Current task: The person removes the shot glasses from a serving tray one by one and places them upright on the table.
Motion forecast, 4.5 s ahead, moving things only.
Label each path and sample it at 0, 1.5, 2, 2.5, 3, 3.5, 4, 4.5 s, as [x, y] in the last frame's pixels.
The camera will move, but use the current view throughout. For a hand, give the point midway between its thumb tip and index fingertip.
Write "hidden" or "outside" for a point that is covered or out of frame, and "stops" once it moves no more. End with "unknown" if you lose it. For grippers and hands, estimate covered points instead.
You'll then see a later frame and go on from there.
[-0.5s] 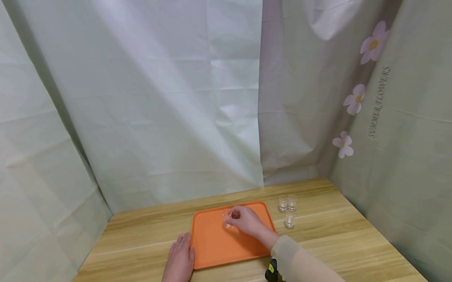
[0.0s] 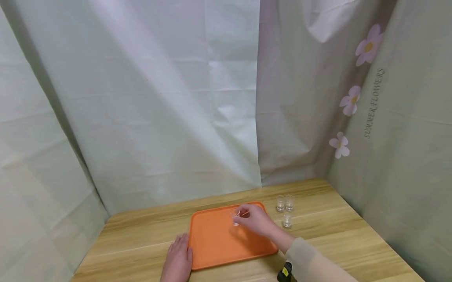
clear shot glass: [235, 218] [288, 202] [300, 207] [300, 214] [298, 216] stops
right hand: [226, 219] [281, 201] [292, 207] [291, 213] [290, 217] [289, 218] [289, 219] [291, 215]

